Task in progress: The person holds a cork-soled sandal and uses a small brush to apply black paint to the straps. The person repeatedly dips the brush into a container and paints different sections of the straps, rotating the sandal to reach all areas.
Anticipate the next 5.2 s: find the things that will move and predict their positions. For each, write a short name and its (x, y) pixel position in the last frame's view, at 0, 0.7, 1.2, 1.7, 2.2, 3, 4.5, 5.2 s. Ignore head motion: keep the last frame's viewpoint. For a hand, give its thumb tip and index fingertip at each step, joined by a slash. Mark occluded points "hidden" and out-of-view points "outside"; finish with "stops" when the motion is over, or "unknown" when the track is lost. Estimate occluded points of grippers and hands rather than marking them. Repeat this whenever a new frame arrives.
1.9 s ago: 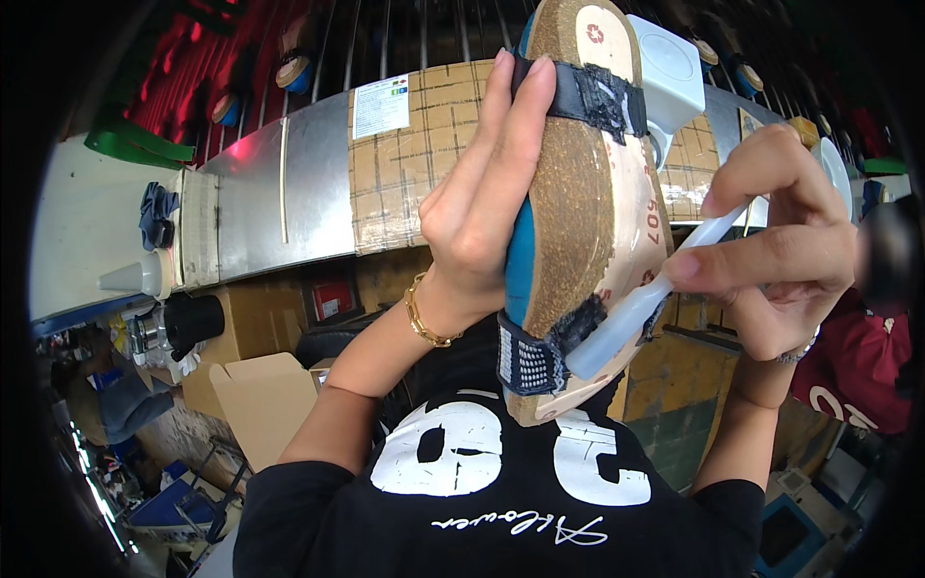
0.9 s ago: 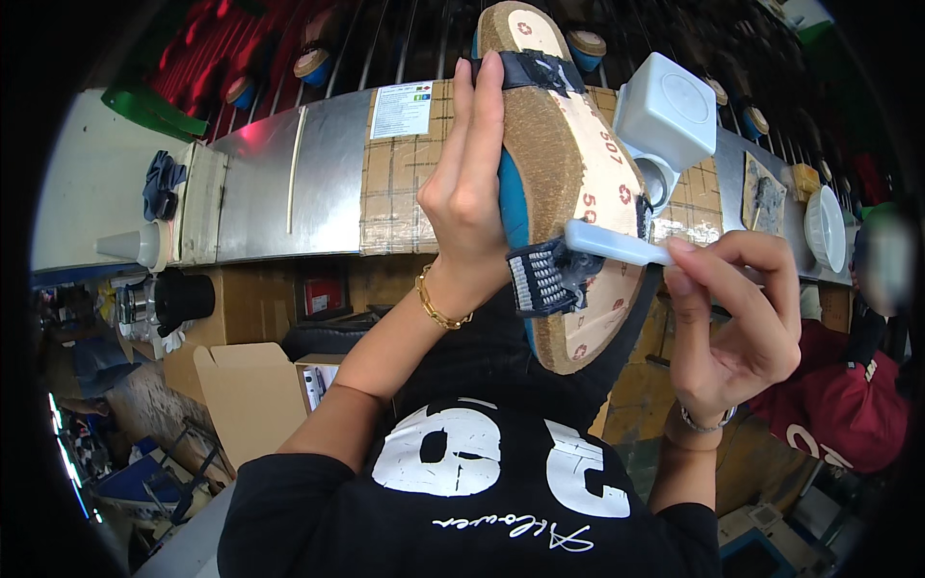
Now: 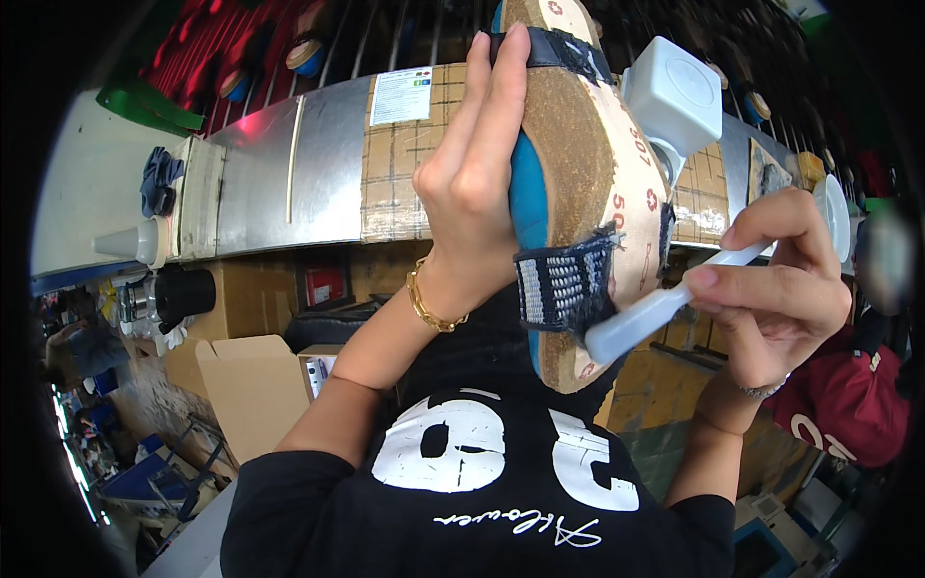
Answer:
cork-soled sandal on blue last: (581, 195) (545, 152) (545, 169) (535, 195) (521, 212) (545, 201) (452, 158) (582, 215)
small white-handled brush: (672, 299) (635, 292) (616, 303) (615, 333) (636, 312) (630, 358) (682, 185) (752, 187)
left hand: (559, 121)/(515, 25) (545, 107)/(453, 17) (541, 130)/(477, 41) (539, 146)/(507, 64) (546, 149)/(518, 78) (552, 155)/(515, 62) (323, 111)/(453, 78) (508, 134)/(596, 155)
right hand: (693, 315)/(698, 277) (650, 326)/(657, 295) (645, 321)/(639, 294) (643, 324)/(639, 309) (658, 310)/(666, 292) (657, 340)/(653, 318) (698, 200)/(701, 191) (748, 208)/(766, 187)

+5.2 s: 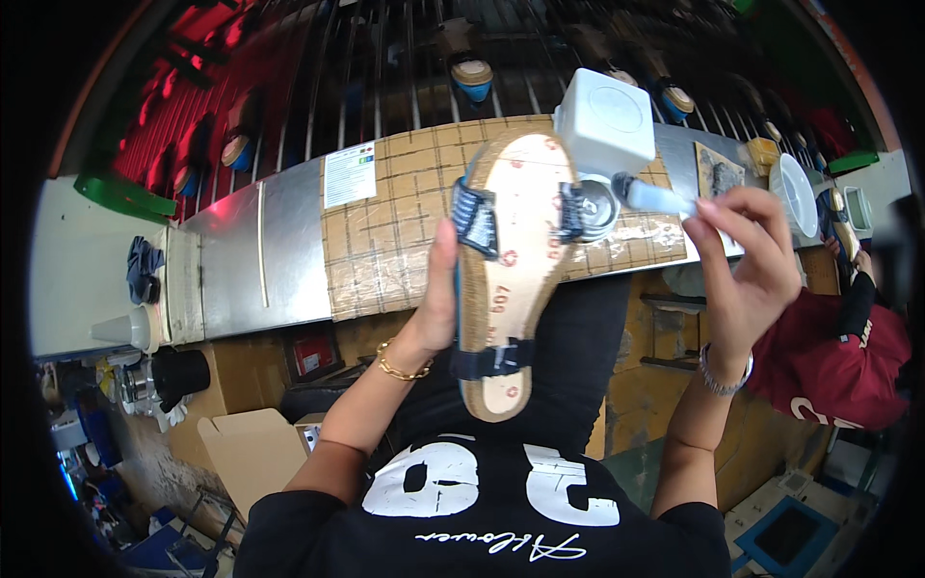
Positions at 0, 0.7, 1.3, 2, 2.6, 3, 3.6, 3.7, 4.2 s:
cork-soled sandal on blue last: (512, 272) (552, 278) (547, 288) (518, 274) (528, 267) (537, 290) (517, 295) stops
small white-handled brush: (676, 205) (641, 222) (640, 267) (602, 279) (613, 260) (618, 238) (596, 301) (590, 314) (587, 359)
left hand: (426, 215)/(522, 208) (475, 283)/(555, 263) (459, 284)/(561, 280) (398, 199)/(545, 184) (423, 231)/(556, 213) (429, 209)/(558, 183) (396, 182)/(548, 162) (389, 179)/(537, 158) (384, 189)/(522, 173)
right hand: (677, 227)/(690, 202) (658, 246)/(675, 218) (654, 279)/(667, 243) (616, 273)/(623, 240) (645, 300)/(653, 276) (639, 248)/(647, 220) (627, 307)/(621, 280) (625, 321)/(616, 294) (624, 366)/(602, 328)

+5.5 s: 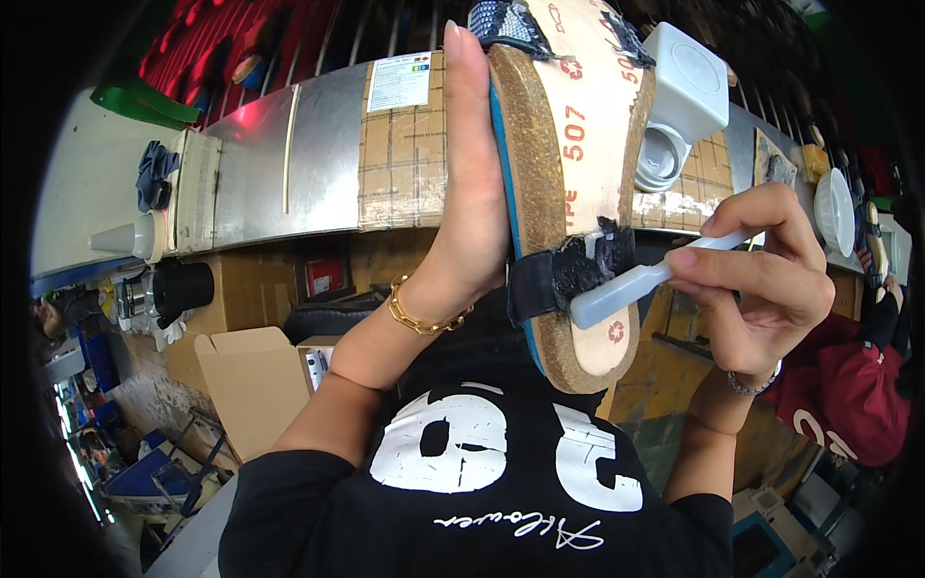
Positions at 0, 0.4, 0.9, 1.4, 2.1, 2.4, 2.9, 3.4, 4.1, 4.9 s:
cork-soled sandal on blue last: (567, 173) (524, 150) (464, 131) (499, 123) (565, 168) (567, 182) (556, 180) (474, 147) (338, 19) (338, 19)
cork-soled sandal on blue last: (472, 2) (472, 2) (472, 2) (472, 2) (472, 2) (472, 2) (472, 2) (472, 2) (472, 2) (489, 128)
small white-handled brush: (653, 276) (659, 228) (634, 287) (611, 331) (635, 287) (636, 308) (625, 353) (608, 207) (686, 175) (684, 173)
left hand: (429, 42)/(566, 41) (370, 67)/(460, 15) (364, 150)/(306, 70) (346, 41)/(480, 15) (523, 31)/(599, 57) (563, 58)/(592, 57) (518, 47)/(588, 69) (407, 67)/(492, 75) outside (444, 46)/(496, 23)
right hand: (681, 286)/(681, 249) (670, 255)/(680, 220) (670, 309)/(664, 266) (643, 294)/(640, 274) (648, 300)/(652, 287) (644, 303)/(652, 279) (641, 334)/(642, 312) (651, 198)/(661, 177) (680, 190)/(679, 169) (703, 188)/(705, 174)

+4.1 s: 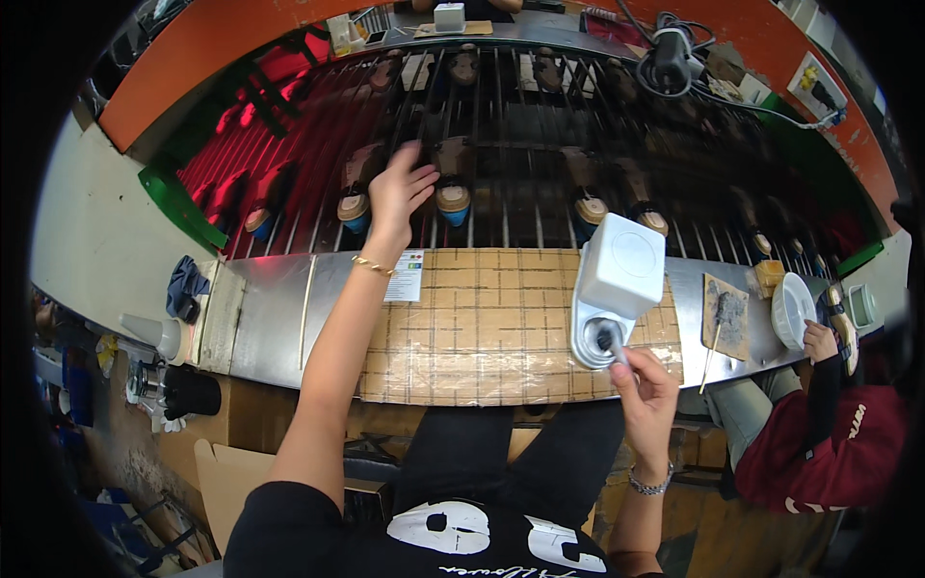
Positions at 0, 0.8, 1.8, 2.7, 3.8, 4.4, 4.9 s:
cork-soled sandal on blue last: (454, 184) (456, 346) (553, 403) (568, 415) (558, 396) (552, 396) (548, 402)
small white-handled brush: (619, 351) (625, 343) (632, 393) (649, 380) (630, 380) (631, 418) (603, 473)
left hand: (409, 165)/(403, 155) (422, 309)/(464, 254) (552, 391)/(516, 336) (531, 385)/(516, 312) (529, 382)/(496, 302) (522, 379)/(482, 292) (541, 364)/(505, 302)
right hand: (613, 366)/(612, 347) (642, 353)/(643, 340) (648, 396)/(658, 381) (669, 385)/(673, 369) (649, 394)/(658, 377) (648, 425)/(655, 402) (620, 472)/(626, 460)

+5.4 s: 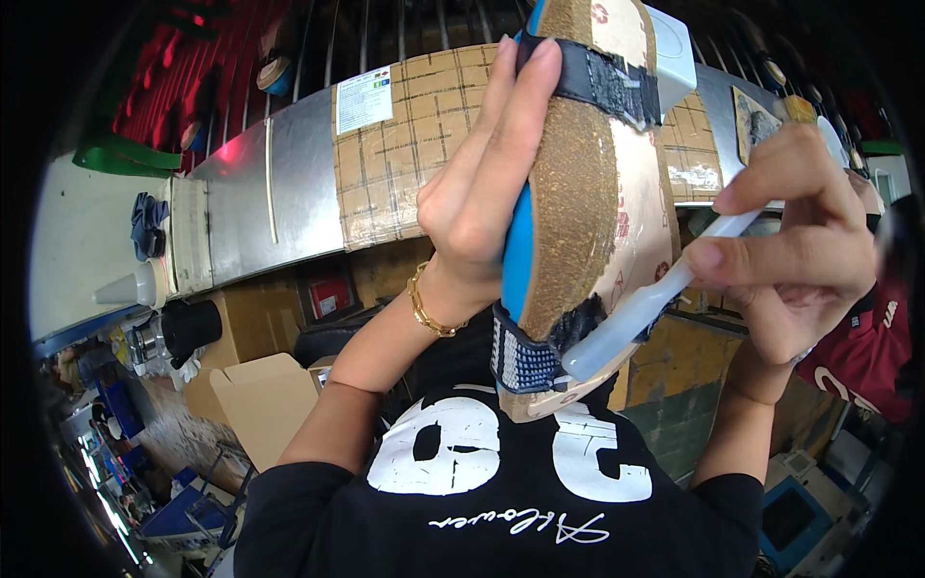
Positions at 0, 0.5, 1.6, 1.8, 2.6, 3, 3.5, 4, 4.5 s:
cork-soled sandal on blue last: (585, 202) (543, 158) (542, 150) (540, 151) (528, 141) (510, 125) (509, 151) (497, 177) (476, 196)
small white-handled brush: (658, 293) (683, 191) (646, 214) (649, 196) (661, 240) (605, 299) (598, 271) (604, 275) (618, 273)
left hand: (561, 139)/(534, 38) (544, 113)/(444, 39) (534, 98)/(433, 20) (529, 93)/(428, 15) (512, 93)/(407, 13) (493, 91)/(385, 20) (483, 104)/(436, 36) (503, 128)/(466, 50) (501, 130)/(477, 59)
right hand: (713, 288)/(706, 253) (695, 206)/(707, 168) (669, 232)/(684, 194) (677, 220)/(702, 181) (673, 256)/(694, 215) (644, 290)/(663, 259) (623, 293)/(616, 274) (635, 269)/(637, 254) (624, 270)/(631, 244)

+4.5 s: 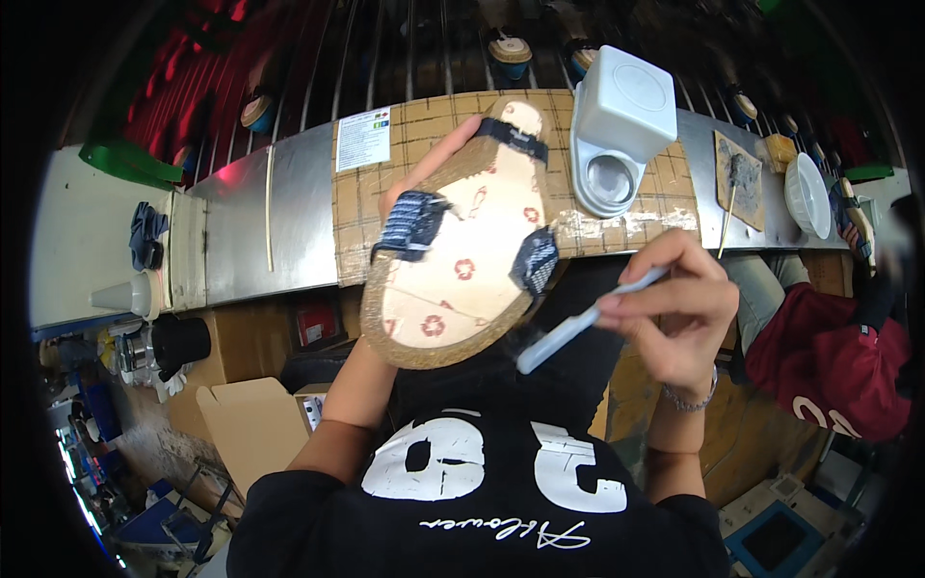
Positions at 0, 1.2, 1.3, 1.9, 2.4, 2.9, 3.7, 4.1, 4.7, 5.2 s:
cork-soled sandal on blue last: (465, 243) (474, 237) (483, 239) (577, 247) (588, 248) (581, 243) (547, 229) (550, 225) (563, 259) (554, 262)
small white-handled brush: (590, 316) (664, 188) (674, 182) (647, 208) (676, 195) (670, 260) (641, 210) (651, 209) (647, 191) (632, 258)
left hand: (490, 182)/(472, 113) (400, 159)/(501, 163) (407, 161)/(506, 165) (480, 215)/(590, 238) (498, 251)/(584, 250) (497, 235)/(591, 224) (441, 140)/(577, 132) (470, 147)/(578, 138) (440, 126)/(606, 140) (416, 122)/(595, 124)
right hand: (595, 313)/(601, 292) (680, 201)/(677, 194) (687, 201)/(686, 189) (667, 218)/(679, 189) (705, 217)/(721, 186) (687, 270)/(703, 234) (662, 237)/(680, 207) (695, 258)/(703, 233) (674, 203)/(680, 169) (665, 265)/(668, 235)

